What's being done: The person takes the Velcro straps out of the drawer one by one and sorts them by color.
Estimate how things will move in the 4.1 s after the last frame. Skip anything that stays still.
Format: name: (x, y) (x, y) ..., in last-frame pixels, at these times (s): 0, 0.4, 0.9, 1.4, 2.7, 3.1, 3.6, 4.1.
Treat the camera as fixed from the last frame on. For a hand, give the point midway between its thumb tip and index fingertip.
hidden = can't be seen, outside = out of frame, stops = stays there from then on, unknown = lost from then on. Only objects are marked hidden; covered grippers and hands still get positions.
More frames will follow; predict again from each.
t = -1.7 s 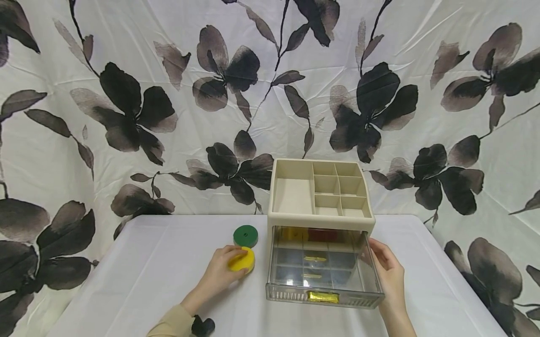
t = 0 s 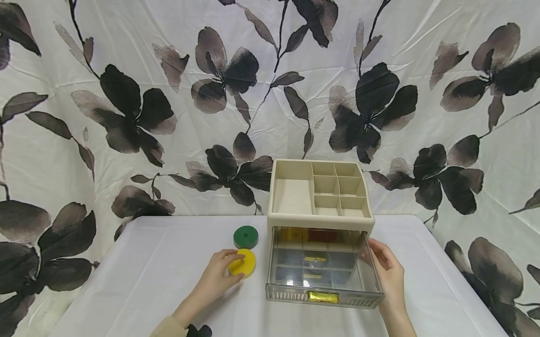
left hand: (237, 264) (235, 269) (243, 286) (255, 299) (296, 311) (304, 307) (309, 305) (310, 302)

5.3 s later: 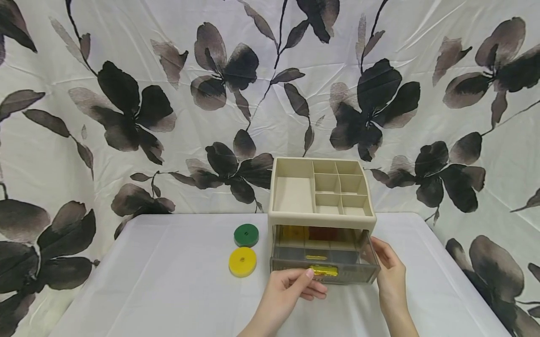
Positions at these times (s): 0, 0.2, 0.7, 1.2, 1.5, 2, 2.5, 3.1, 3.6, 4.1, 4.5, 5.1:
clear drawer with gold handle: (323, 255) (323, 253) (322, 246) (321, 242) (321, 239) stops
left hand: (312, 274) (311, 269) (311, 255) (310, 245) (309, 241) (308, 236) (307, 238) (307, 256) stops

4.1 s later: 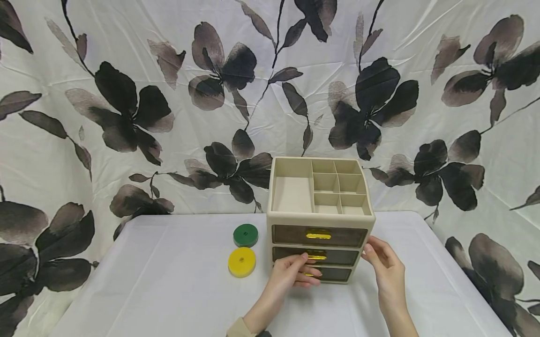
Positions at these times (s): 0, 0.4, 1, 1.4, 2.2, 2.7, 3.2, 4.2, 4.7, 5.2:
clear drawer with gold handle: (316, 256) (316, 257) (316, 257) (317, 261) (319, 269) (319, 277) (320, 282) stops
left hand: (304, 255) (305, 254) (305, 255) (305, 260) (308, 280) (310, 298) (309, 311) (311, 320) unknown

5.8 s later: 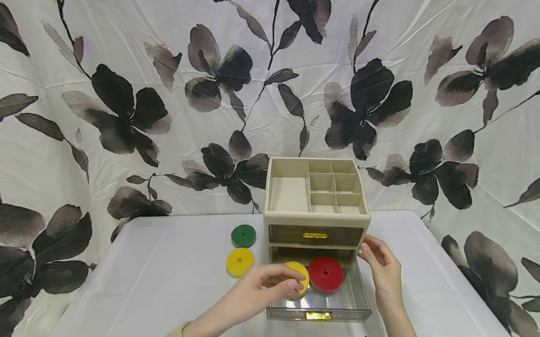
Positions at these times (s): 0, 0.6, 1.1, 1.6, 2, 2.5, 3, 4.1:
yellow Velcro strap roll: (294, 279) (294, 279) (294, 279) (295, 279) (295, 279) (295, 279) (296, 280) (285, 273)

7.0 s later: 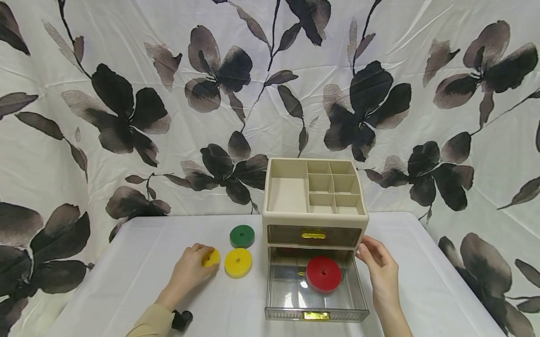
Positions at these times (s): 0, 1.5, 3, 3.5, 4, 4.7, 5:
left hand: (210, 256) (218, 256) (282, 268) (303, 273) (316, 280) (324, 281) (324, 284)

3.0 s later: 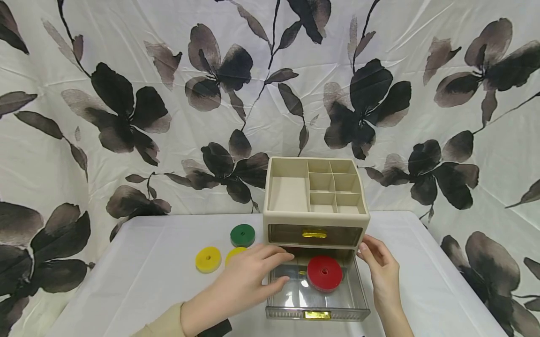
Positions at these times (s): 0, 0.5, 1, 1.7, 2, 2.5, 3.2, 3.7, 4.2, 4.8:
red Velcro strap roll: (325, 273) (325, 273) (325, 273) (325, 274) (326, 275) (325, 276) (320, 278) (309, 275) (287, 278) (255, 280)
left hand: (283, 266) (304, 271) (317, 278) (325, 279) (325, 282) (326, 283) (319, 284) (309, 281) (288, 285) (259, 285)

